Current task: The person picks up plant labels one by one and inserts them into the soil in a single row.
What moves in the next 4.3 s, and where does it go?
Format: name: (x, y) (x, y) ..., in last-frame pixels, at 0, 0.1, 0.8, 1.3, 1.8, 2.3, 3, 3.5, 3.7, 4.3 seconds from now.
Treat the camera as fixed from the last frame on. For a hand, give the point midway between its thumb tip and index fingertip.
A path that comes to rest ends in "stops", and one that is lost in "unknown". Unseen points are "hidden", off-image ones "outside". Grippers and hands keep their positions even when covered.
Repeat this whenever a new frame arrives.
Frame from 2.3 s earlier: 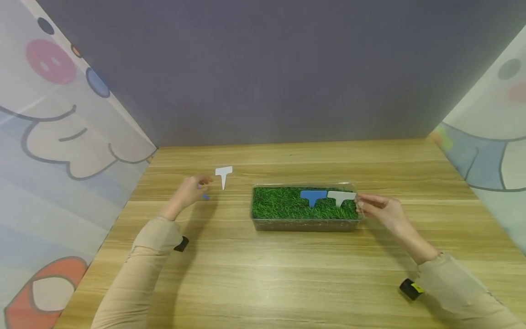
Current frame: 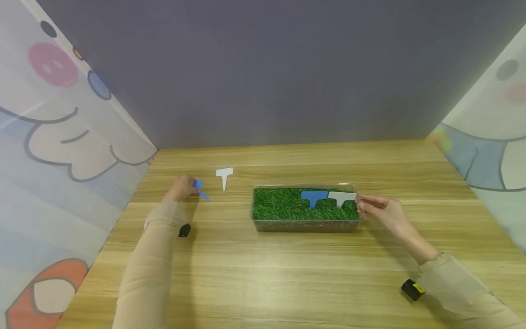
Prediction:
blue T-shaped plant label: (199, 188) (198, 189) (197, 189) (196, 189) (195, 187) (195, 185) (197, 183) (202, 178) (206, 176) (233, 173)
left hand: (191, 188) (192, 189) (191, 190) (189, 190) (188, 186) (186, 180) (189, 177) (195, 172) (200, 170) (231, 167)

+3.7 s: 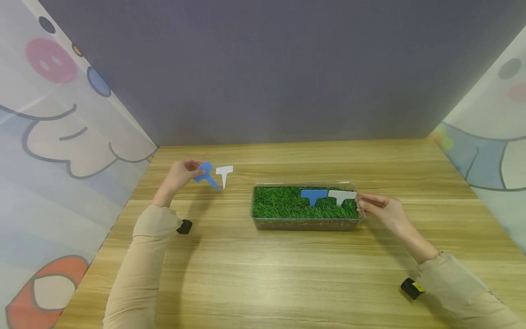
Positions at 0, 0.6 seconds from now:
blue T-shaped plant label: (205, 174) (232, 171)
left hand: (200, 168) (231, 165)

